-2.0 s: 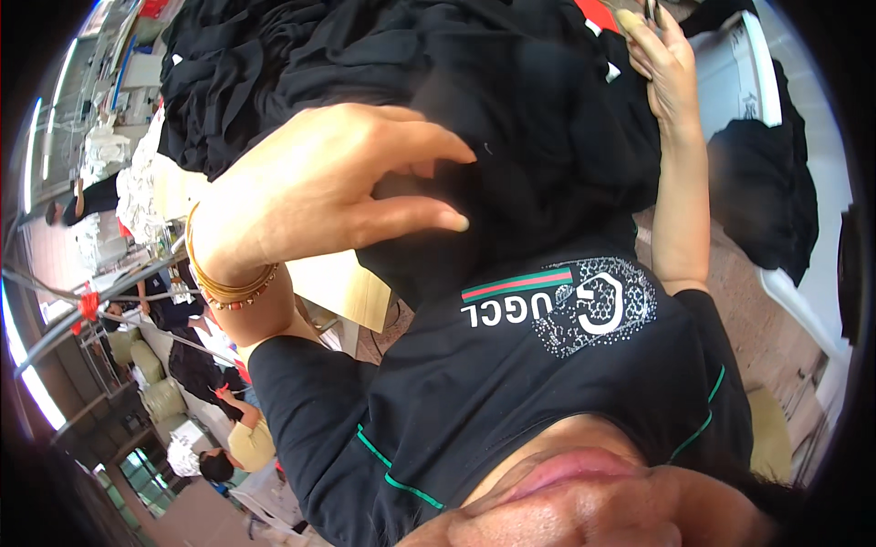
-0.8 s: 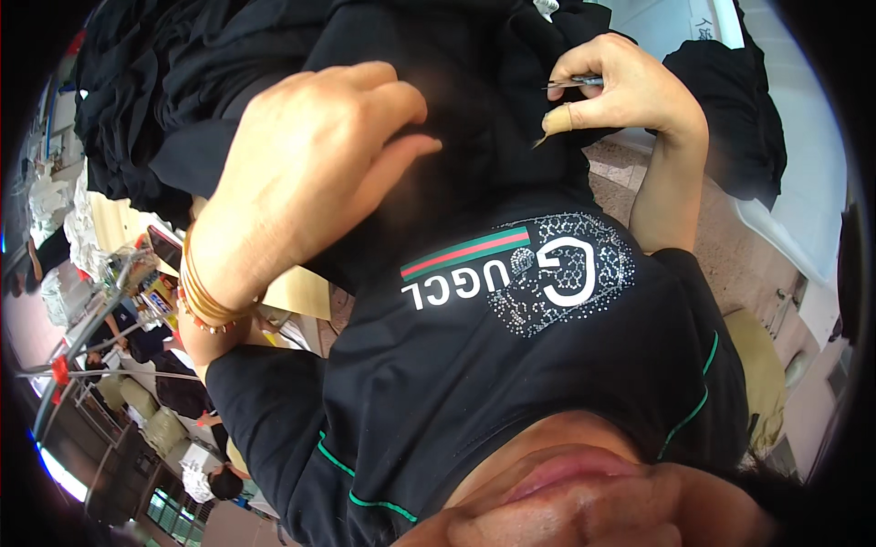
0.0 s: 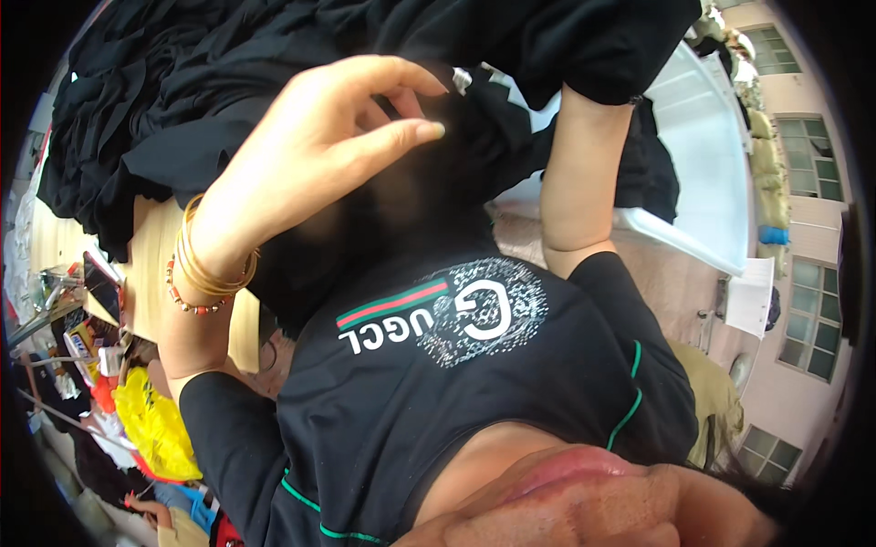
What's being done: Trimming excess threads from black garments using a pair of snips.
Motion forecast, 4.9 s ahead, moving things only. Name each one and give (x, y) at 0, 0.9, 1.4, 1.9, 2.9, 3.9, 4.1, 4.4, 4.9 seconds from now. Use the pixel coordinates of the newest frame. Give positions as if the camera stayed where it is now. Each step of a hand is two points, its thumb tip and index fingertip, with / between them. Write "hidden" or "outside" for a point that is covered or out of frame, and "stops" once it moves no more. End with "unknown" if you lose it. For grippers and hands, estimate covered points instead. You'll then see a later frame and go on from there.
metal thread snips: hidden hidden hidden hidden hidden (520, 73) (516, 40) (465, 57) (440, 69)
black buttoned garment: (458, 123) (539, 9) (358, 80) (441, 137) (427, 138) (386, 158) (386, 153) (379, 147) (378, 156)
left hand: (422, 133)/(436, 96) outside unknown
right hand: (595, 29)/outside (677, 57)/outside (645, 28)/outside outside (587, 9)/(565, 0) (448, 63)/(463, 54) (451, 27)/outside (427, 73)/(441, 8) (407, 88)/(411, 21)

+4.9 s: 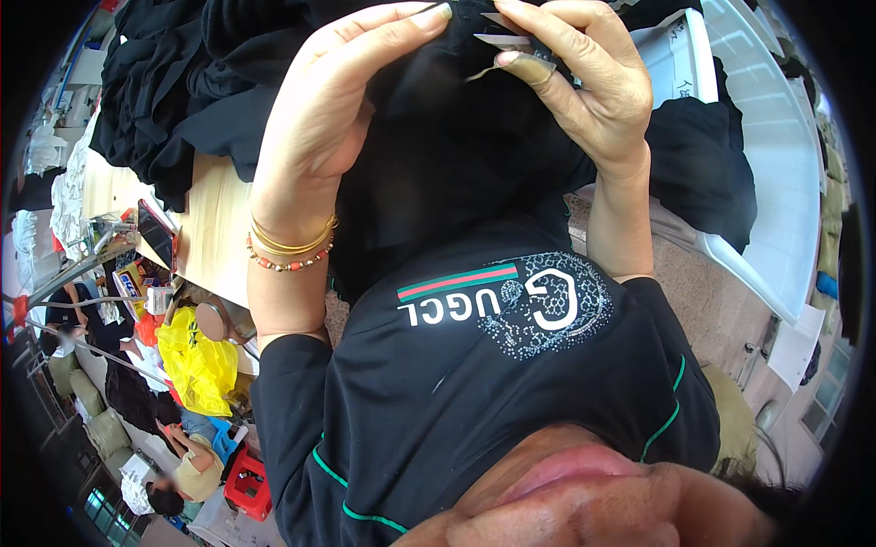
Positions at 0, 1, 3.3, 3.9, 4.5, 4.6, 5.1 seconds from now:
metal thread snips: (531, 48) (669, 12) (559, 5) (578, 23) hidden hidden hidden
black buttoned garment: (458, 130) (472, 119) (377, 129) (416, 93) (489, 92) (497, 102) (487, 76)
left hand: (383, 23)/(408, 6) (426, 28)/(446, 12) unknown
right hand: (494, 63)/outside (645, 20)/(639, 7) (585, 25)/outside outside unknown

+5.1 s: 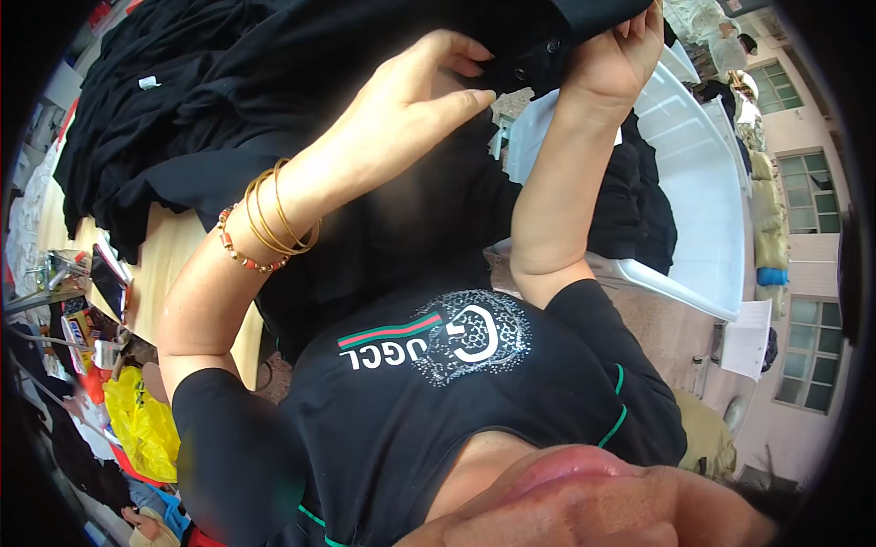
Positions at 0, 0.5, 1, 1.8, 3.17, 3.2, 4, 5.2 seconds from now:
metal thread snips: hidden hidden (565, 99) (518, 170) (499, 163) (499, 163) (516, 178) (466, 149)
black buttoned garment: (411, 150) (396, 114) (358, 171) (441, 220) (436, 222) stops
left hand: (483, 97)/(484, 61) (498, 95)/(527, 162) (453, 107)/(459, 121) (428, 146)/(435, 141) (433, 148)/(443, 144) (433, 148)/(443, 144) (403, 131)/(414, 125) (406, 136)/(403, 132)
right hand: outside/(650, 21) (637, 6)/outside (599, 57)/(600, 88) (487, 173)/(502, 134) (483, 174)/(486, 142) (482, 174)/(485, 142) (477, 185)/(488, 174) (454, 158)/(448, 122)

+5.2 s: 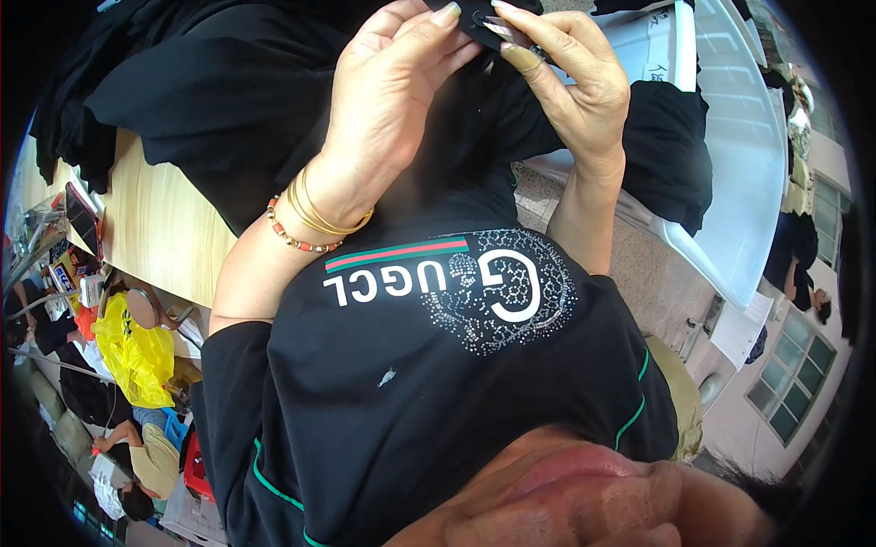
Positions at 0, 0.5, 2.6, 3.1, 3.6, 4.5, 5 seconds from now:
metal thread snips: (523, 40) (518, 35) (677, 40) (768, 43) outside (685, 6) hidden
black buttoned garment: (458, 130) (459, 128) (449, 125) (450, 8) (396, 48) (399, 39) outside
left hand: (436, 10)/(432, 4) (441, 8)/(440, 1) (439, 63)/(440, 51) unknown
right hand: (502, 48)/outside (505, 41)/outside (681, 39)/(664, 24) unknown

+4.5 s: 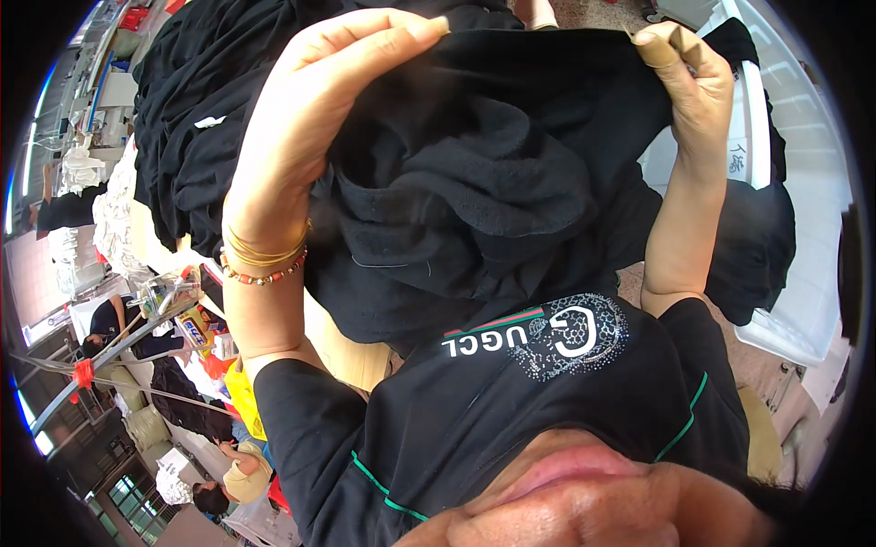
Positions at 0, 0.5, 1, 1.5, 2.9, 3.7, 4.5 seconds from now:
metal thread snips: (684, 60) (746, 50) (621, 68) (604, 69) (554, 115) (504, 106) (509, 95)
black buttoned garment: (479, 171) (495, 141) (469, 193) (465, 202) (447, 207) (452, 197) (429, 201)
left hand: (390, 34)/(413, 27) outside (351, 115)/(391, 80) (319, 156)/(339, 109) (370, 135)/(380, 125) (343, 108)/(372, 86) (345, 132)/(370, 95)
right hand: (647, 48)/(640, 41) (704, 41)/(687, 21) (588, 78)/(589, 88) (557, 63)/(542, 85) (509, 147)/(513, 106) (489, 136)/(474, 65) (480, 126)/(460, 54)

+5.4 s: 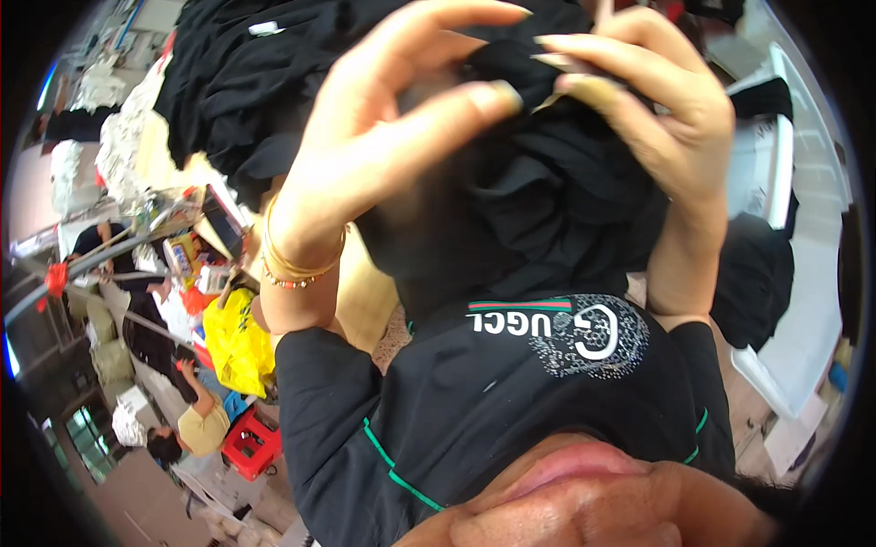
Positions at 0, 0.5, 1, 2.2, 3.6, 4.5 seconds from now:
metal thread snips: (582, 68) (703, 61) (679, 80) (680, 122) (641, 116) (650, 95)
black buttoned garment: (513, 171) (467, 173) (455, 173) (521, 181) (504, 182) (504, 185)
right hand: (575, 81)/(557, 35) (694, 49)/(687, 22) (655, 71)/(651, 52) (695, 99)/(696, 99) (639, 78)/(635, 84) (637, 86)/(635, 82)

